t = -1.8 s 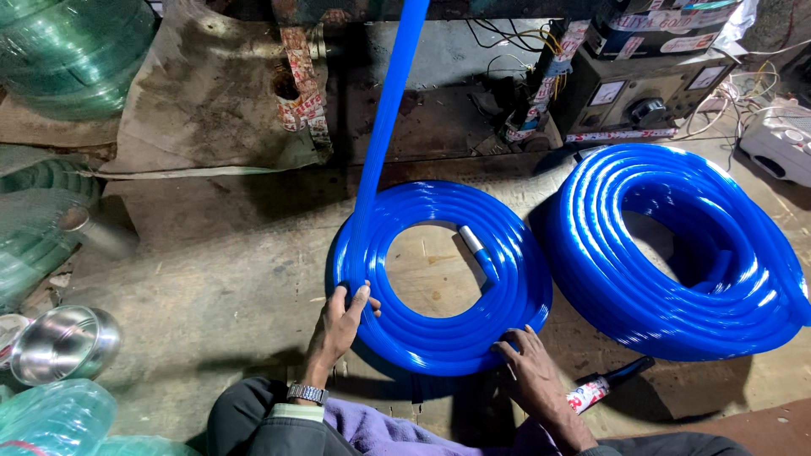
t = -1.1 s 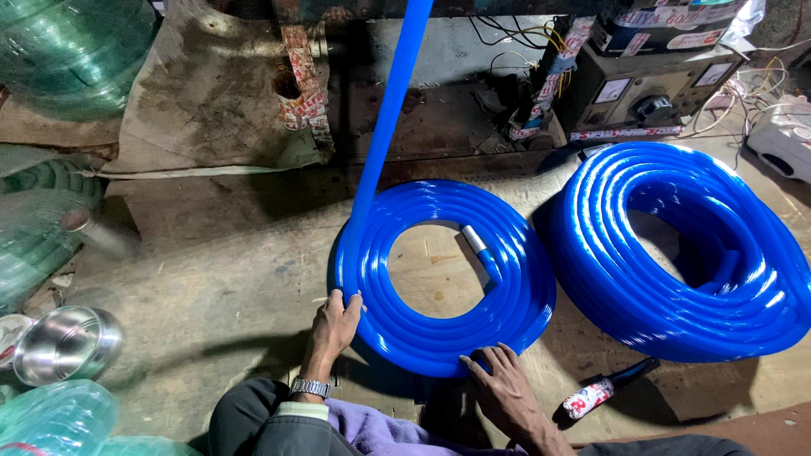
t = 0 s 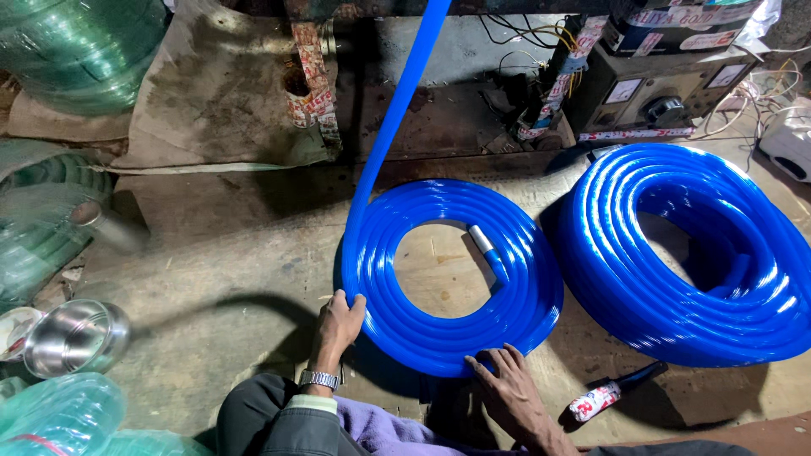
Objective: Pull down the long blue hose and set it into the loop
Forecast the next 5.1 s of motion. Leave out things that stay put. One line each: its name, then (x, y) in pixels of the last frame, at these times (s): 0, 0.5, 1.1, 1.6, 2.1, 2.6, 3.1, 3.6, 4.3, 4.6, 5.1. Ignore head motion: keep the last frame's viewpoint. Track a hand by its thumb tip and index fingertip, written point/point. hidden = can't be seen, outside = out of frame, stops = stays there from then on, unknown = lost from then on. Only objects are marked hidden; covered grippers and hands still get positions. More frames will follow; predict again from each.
left hand: (358, 296)/(355, 308) (361, 298)/(335, 268) (364, 248)/(353, 231) (351, 245)/(345, 234) (353, 250)/(345, 240) (352, 251)/(344, 240) (352, 251)/(345, 242) (352, 243)/(351, 222) stops
right hand: (486, 376)/(466, 356) (485, 386)/(460, 358) (434, 385)/(429, 351) (409, 371)/(400, 341) (406, 371)/(397, 342) (402, 368)/(397, 342) (398, 371)/(396, 342) (451, 183)/(448, 155) (479, 52)/(489, 49) (532, 51)/(558, 36) (519, 95)/(535, 90)

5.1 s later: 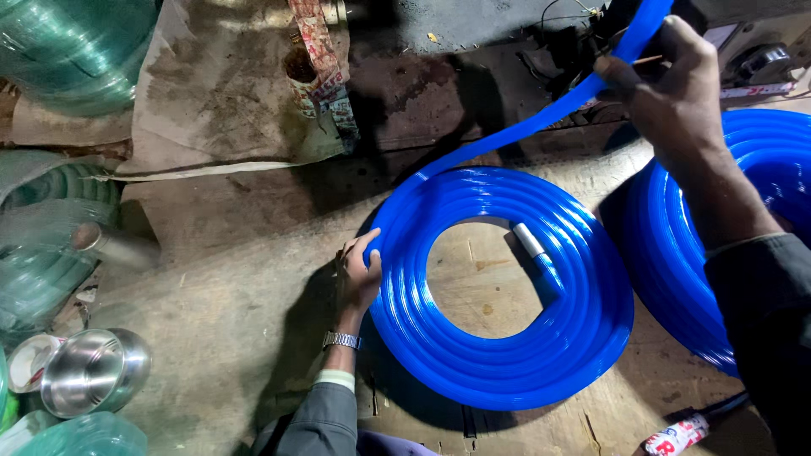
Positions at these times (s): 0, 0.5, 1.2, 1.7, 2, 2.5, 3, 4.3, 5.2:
long blue hose: (476, 193) (479, 193) (482, 193) (486, 191) (488, 189) (492, 187) (493, 188) (495, 192) (492, 201)
left hand: (374, 251)/(378, 230) (375, 252)/(380, 230) (377, 254)/(381, 231) (380, 255)/(383, 231) (378, 255)/(381, 233) (377, 256)/(382, 231) (374, 258)/(376, 237) (385, 257)/(385, 244) (732, 162)/(691, 146)
right hand: (597, 60)/(620, 51) (610, 85)/(630, 78) (591, 125)/(611, 115) (586, 142)/(621, 131) (587, 148)/(620, 140) (599, 137)/(617, 121) (661, 131)/(676, 105) (639, 232)/(654, 211) (583, 273)/(606, 252)

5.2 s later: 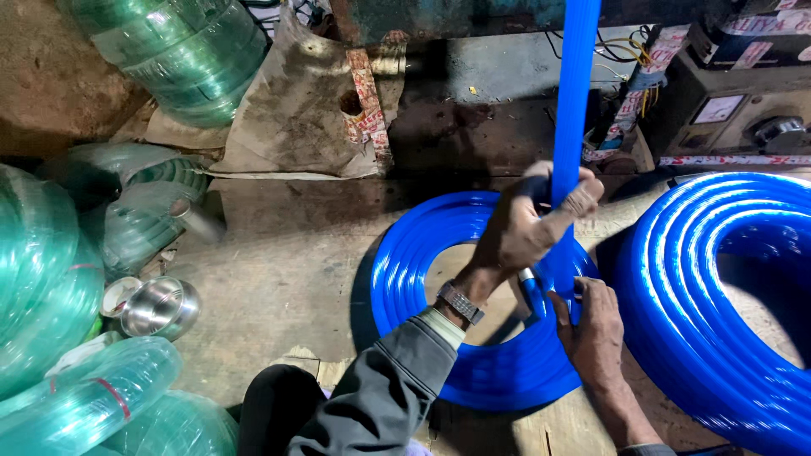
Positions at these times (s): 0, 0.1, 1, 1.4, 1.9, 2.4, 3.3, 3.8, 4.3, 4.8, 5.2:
left hand: (595, 190)/(592, 182) (579, 169)/(579, 151) (498, 229)/(505, 224) (551, 265)/(534, 303) (541, 278)/(524, 324) (521, 290)/(516, 315) (516, 313)/(513, 307) (509, 320)/(509, 320) (493, 324)/(493, 325) (496, 332)/(497, 328) (476, 270)/(458, 235)
right hand: (551, 297)/(574, 282) (546, 298)/(568, 283) (586, 287)/(609, 262) (597, 283)/(607, 271) (604, 282)/(620, 269) (592, 293)/(612, 279) (591, 308)/(602, 284) (589, 310)/(599, 289) (518, 367)/(517, 341) (508, 375)/(502, 350) (499, 372)/(498, 349)

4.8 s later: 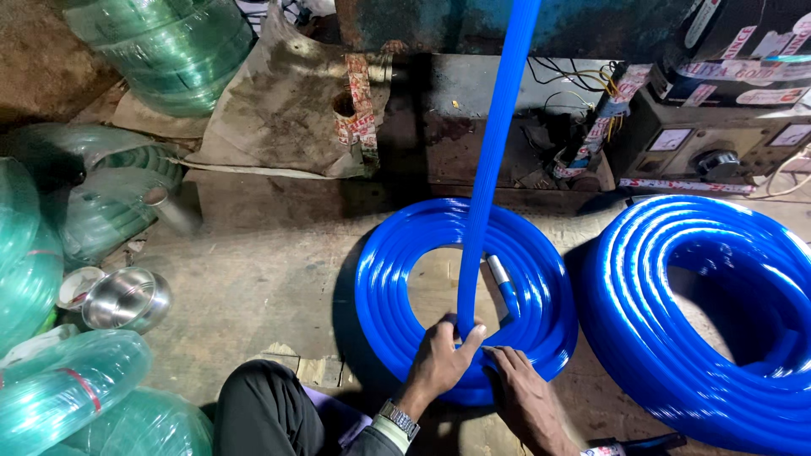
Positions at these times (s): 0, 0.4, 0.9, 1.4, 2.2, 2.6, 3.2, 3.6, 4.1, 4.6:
left hand: (482, 328)/(481, 325) (476, 266)/(456, 235) (409, 273)/(399, 283) (415, 282)/(412, 285) (402, 301)/(406, 309) (397, 304)/(403, 306) (394, 306)/(398, 305) (394, 305)/(399, 305) (396, 306)/(391, 313) (390, 306)/(367, 279)
right hand: (486, 371)/(482, 348) (479, 369)/(478, 347) (507, 373)/(492, 353) (525, 387)/(500, 360) (523, 392)/(505, 377) (483, 389)/(472, 372) (484, 387)/(475, 378) (455, 387)/(453, 367) (454, 385)/(456, 380) (405, 363)/(405, 341)

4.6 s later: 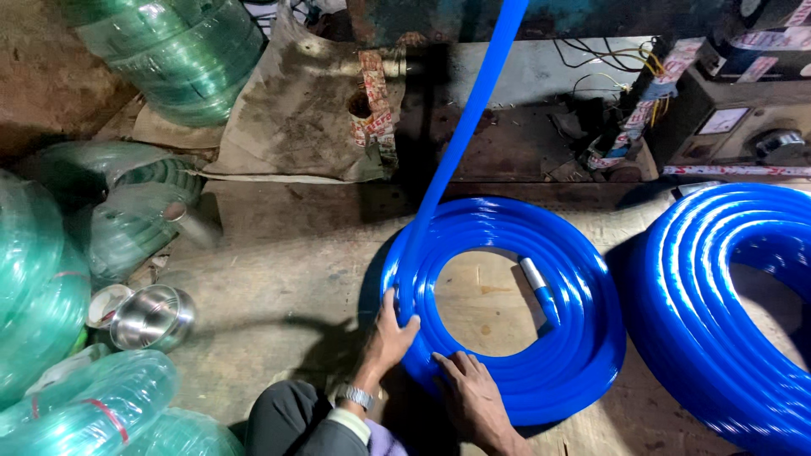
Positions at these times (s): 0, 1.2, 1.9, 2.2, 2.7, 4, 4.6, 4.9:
left hand: (416, 316)/(391, 287) (413, 271)/(394, 255) (408, 276)/(402, 255) (406, 276)/(399, 256) (402, 277)/(411, 253) (407, 280)/(410, 260) stops
right hand: (435, 378)/(434, 354) (412, 359)/(416, 334) (415, 360)/(415, 336) (415, 358)/(414, 335) (498, 128)/(503, 86) (561, 134)/(577, 126) (562, 162)/(583, 150) (560, 177)/(581, 163)

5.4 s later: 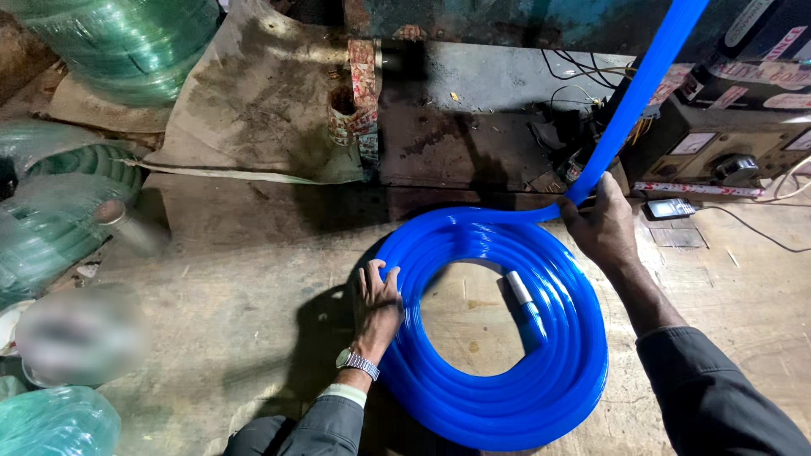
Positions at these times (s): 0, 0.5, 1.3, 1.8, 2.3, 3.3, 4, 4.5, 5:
long blue hose: (471, 233) (471, 233) (474, 233) (485, 236) (484, 237) (489, 237) (529, 245) (606, 271) (562, 264)
left hand: (388, 291)/(395, 274) (389, 288)/(395, 273) (392, 284)/(398, 270) (383, 285)/(393, 271) (380, 274)/(394, 260) (392, 280)/(399, 266) (591, 204)/(569, 178) (735, 221)/(683, 192) (658, 265)/(638, 234)
right hand: (564, 201)/(586, 192) (559, 215)/(584, 204) (576, 217)/(588, 200) (625, 203)/(643, 177) (613, 238)/(646, 230) (603, 289)/(631, 282) (577, 324)/(598, 311) (565, 329)/(588, 317) (579, 342)/(593, 315)

